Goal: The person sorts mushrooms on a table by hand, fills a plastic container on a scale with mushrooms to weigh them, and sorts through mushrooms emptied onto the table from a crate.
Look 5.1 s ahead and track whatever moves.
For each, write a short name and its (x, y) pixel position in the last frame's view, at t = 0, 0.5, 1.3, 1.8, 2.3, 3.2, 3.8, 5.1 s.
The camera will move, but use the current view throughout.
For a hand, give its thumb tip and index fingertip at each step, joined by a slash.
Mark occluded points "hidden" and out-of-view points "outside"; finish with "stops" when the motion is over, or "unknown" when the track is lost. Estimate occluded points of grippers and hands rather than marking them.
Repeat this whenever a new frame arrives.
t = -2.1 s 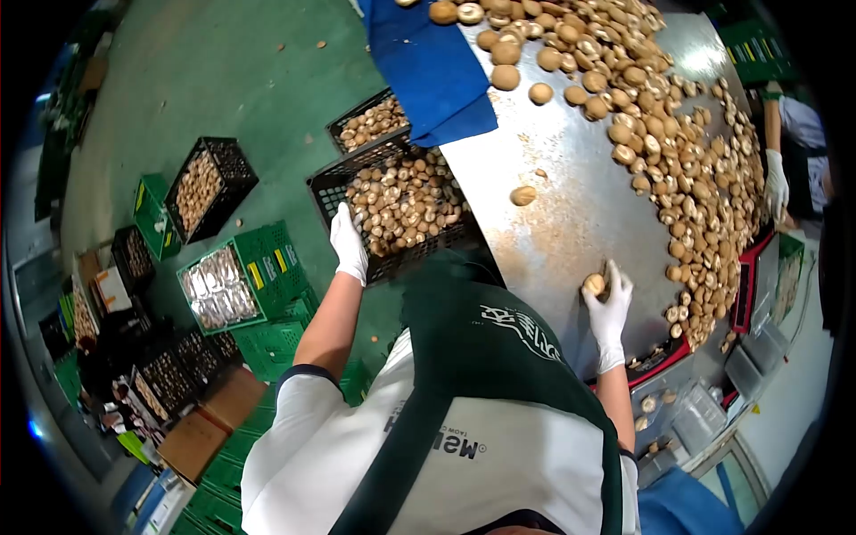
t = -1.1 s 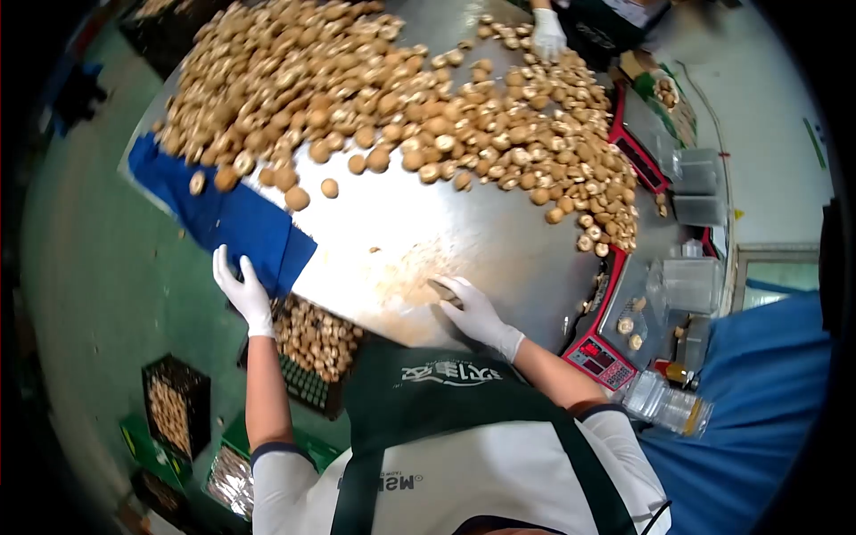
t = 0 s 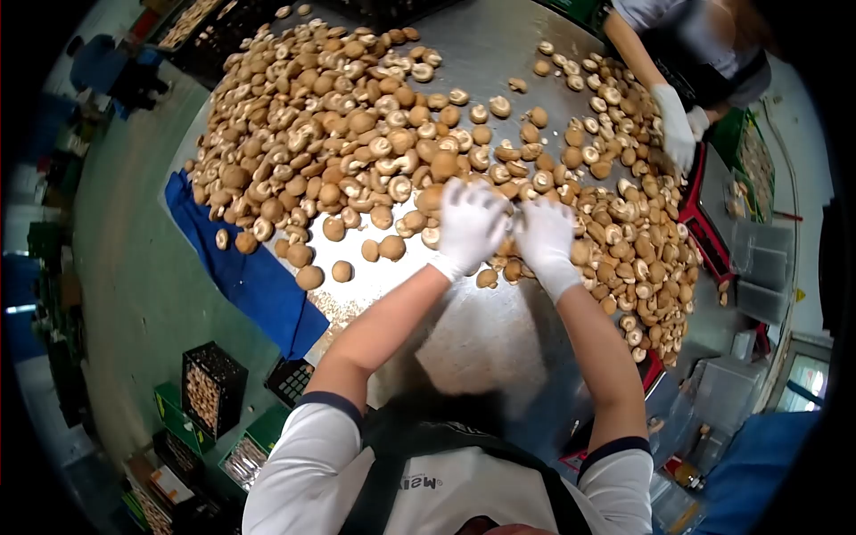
heap of brown mushrooms: (448, 181) (439, 189) (417, 178) (410, 171) (412, 171) (413, 169) (400, 174) (485, 172)
left hand: (503, 219)/(503, 205) (543, 281)/(556, 238) (228, 304)/(203, 305) (251, 188)/(238, 170) (321, 122)/(311, 118) (428, 217)/(410, 181) (252, 171)/(248, 172) (353, 185)/(362, 170)
right hand: (525, 218)/(529, 209) (550, 273)/(566, 253) (525, 413)/(552, 390) (520, 355)/(562, 330) (537, 226)/(570, 210) (557, 269)/(574, 242) (396, 283)/(385, 257) (410, 350)/(404, 324)

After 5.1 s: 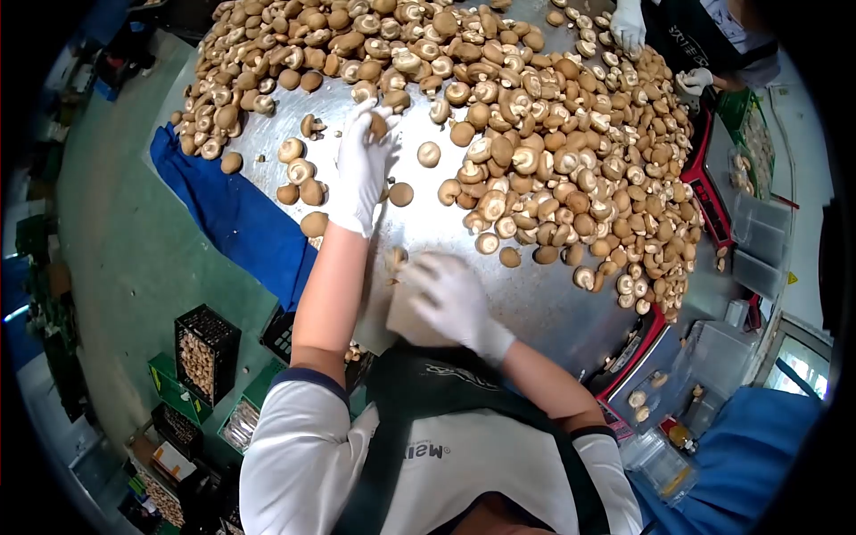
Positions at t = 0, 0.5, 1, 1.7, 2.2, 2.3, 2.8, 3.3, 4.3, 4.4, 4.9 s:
heap of brown mushrooms: (508, 120) (508, 120) (508, 120) (508, 120) (508, 120) (508, 120) (508, 120) (499, 110) (442, 105) (442, 105) (437, 79)
small handful of mushrooms: (377, 126) (377, 231) (381, 330) (301, 330) hidden hidden hidden hidden hidden hidden hidden
brown mushroom: hidden hidden hidden hidden hidden hidden hidden hidden (461, 341) (473, 308) (473, 308)
left hand: (366, 114)/(375, 101) (454, 201)/(454, 174) (370, 319)/(399, 300) (279, 328)/(293, 302) (248, 264)/(226, 255) (274, 245)/(251, 227) (403, 199)/(376, 171) (483, 197)/(450, 149) (372, 135)/(364, 115) (408, 138)/(396, 106) (192, 107)/(179, 120)
right hand: (425, 291)/(419, 264) (462, 274)/(463, 267) (395, 271)/(384, 262) (321, 354)/(305, 332) (449, 337)/(448, 316) (462, 327)/(463, 306) (524, 222)/(529, 199) (503, 122)/(516, 98) (459, 323)/(452, 309) (475, 292)/(469, 278) (489, 292)/(498, 260)

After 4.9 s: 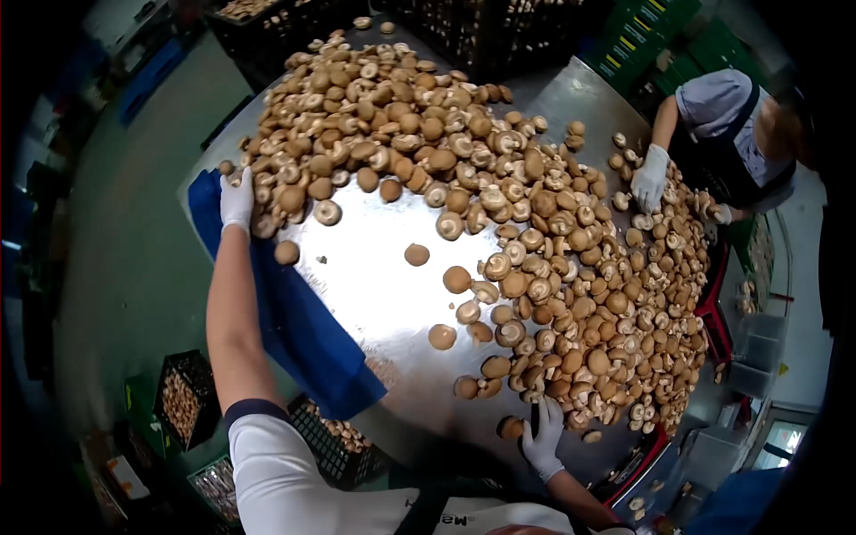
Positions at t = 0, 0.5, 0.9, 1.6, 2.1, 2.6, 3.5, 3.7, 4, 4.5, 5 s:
heap of brown mushrooms: (515, 221) (513, 227) (533, 231) (540, 224) (542, 224) (544, 240) (524, 243) stops
pair of brown mushrooms: hidden hidden hidden hidden hidden hidden (455, 147) (396, 180) (208, 356) hidden hidden
left hand: (251, 168)/(231, 174) (297, 138)/(283, 137) (406, 156)/(378, 132) (418, 164)/(419, 136) (444, 188)/(441, 155) (470, 139)/(452, 125) (464, 171)/(469, 149) (409, 191)/(390, 165) (207, 347)/(197, 345) (279, 359)/(253, 346) (493, 399)/(492, 379)
right hand: (526, 423)/(540, 398) (524, 425)/(539, 399) (523, 425)/(538, 400) (524, 425)/(538, 399) (524, 425)/(539, 399) (524, 425)/(538, 400) (525, 425)/(538, 399) (526, 422)/(539, 398) (526, 420)/(540, 396) (491, 459)/(487, 444) (547, 415)/(545, 403)

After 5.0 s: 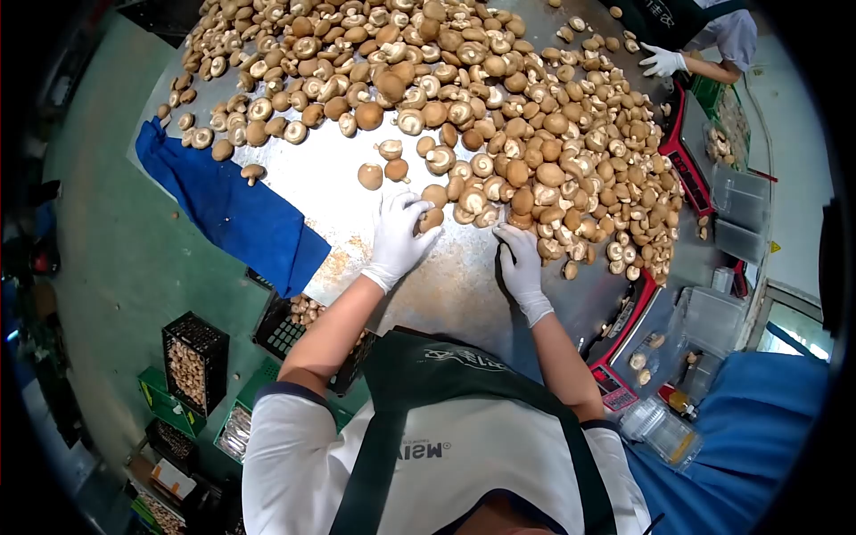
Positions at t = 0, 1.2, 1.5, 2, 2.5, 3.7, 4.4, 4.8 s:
heap of brown mushrooms: (468, 120) (479, 104) (487, 113) (514, 132) (508, 130) (499, 98) stops
pair of tan mushrooms: hidden hidden hidden hidden hidden (531, 214) (368, 317) (246, 307)
left hand: (435, 230)/(427, 206) (314, 69)/(288, 69) (402, 49)/(379, 34) (532, 103)/(519, 81) (487, 114)/(474, 94) (531, 208)/(534, 193) (353, 295)/(369, 293) (227, 293)/(226, 290)
right hand: (504, 248)/(499, 233) (595, 250)/(568, 239) (607, 186)/(574, 168) (616, 171)/(597, 157) (573, 199)/(584, 188) (577, 197)/(587, 189) (463, 329)/(461, 301) (452, 326)/(444, 305)

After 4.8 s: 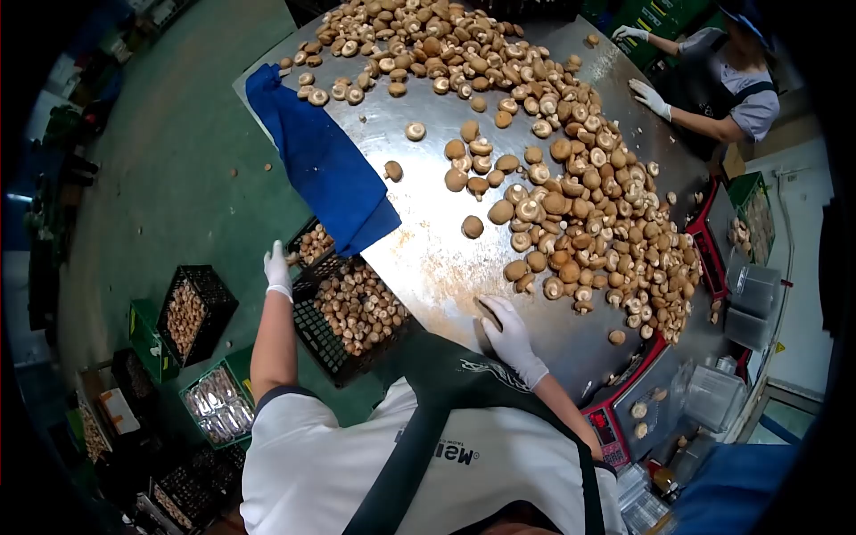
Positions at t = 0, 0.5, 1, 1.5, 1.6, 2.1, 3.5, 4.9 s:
heap of brown mushrooms: (568, 167) (568, 167) (568, 167) (531, 147) (529, 146) (529, 147) (571, 204) (566, 186)
left hand: (280, 237)/(277, 236) (445, 171)/(439, 156) (422, 55)/(409, 50) (400, 15)/(369, 24) (407, 13)/(379, 23) (434, 10)/(430, 22) (600, 138)/(598, 128) (492, 295)/(493, 267)
right hand: (487, 320)/(486, 298) (560, 268)/(560, 251) (540, 284)/(550, 260) (537, 291)/(546, 274) (537, 291)/(546, 276) (536, 289)/(546, 274) (553, 279)/(556, 263) (585, 260)/(598, 244)

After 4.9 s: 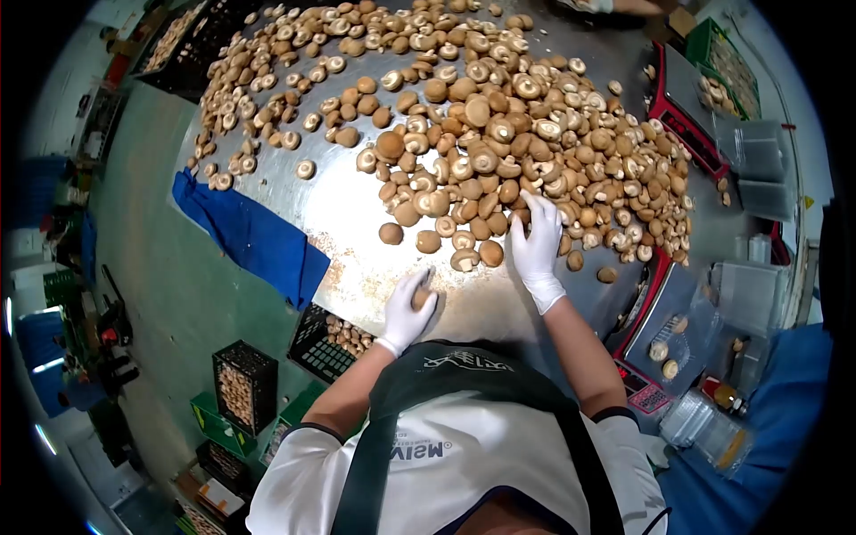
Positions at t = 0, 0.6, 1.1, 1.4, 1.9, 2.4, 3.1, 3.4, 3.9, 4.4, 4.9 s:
handful of large mushrooms: hidden (437, 268) (414, 262) (393, 266) (432, 283) (489, 301) (582, 369) (671, 388) (678, 362) (671, 352) (671, 352)
handful of broad-capped mushrooms: hidden (515, 203) (501, 273) (468, 252) (473, 285) (542, 300) (616, 348) (700, 384) (704, 363) (678, 349) (678, 349)
small pale mushroom: hidden hidden hidden hidden hidden hidden hidden hidden hidden (463, 231) (271, 322)
left hand: (434, 295)/(423, 267) (428, 281)/(405, 250) (423, 263)/(418, 250) (359, 256)/(401, 255) (404, 264)/(438, 266) (481, 265)/(522, 290) (595, 380)/(602, 352) (691, 391)/(691, 379) (700, 369)/(704, 357) (442, 233)/(449, 224) (267, 324)/(271, 322)
right hand: (515, 218)/(523, 194) (510, 215)/(506, 190) (489, 268)/(493, 250) (460, 273)/(465, 246) (469, 287)/(461, 260) (575, 300)/(541, 284) (660, 394)/(637, 326) (717, 433)/(730, 375) (723, 391)/(728, 359) (701, 373)/(718, 364) (634, 320)/(647, 290)

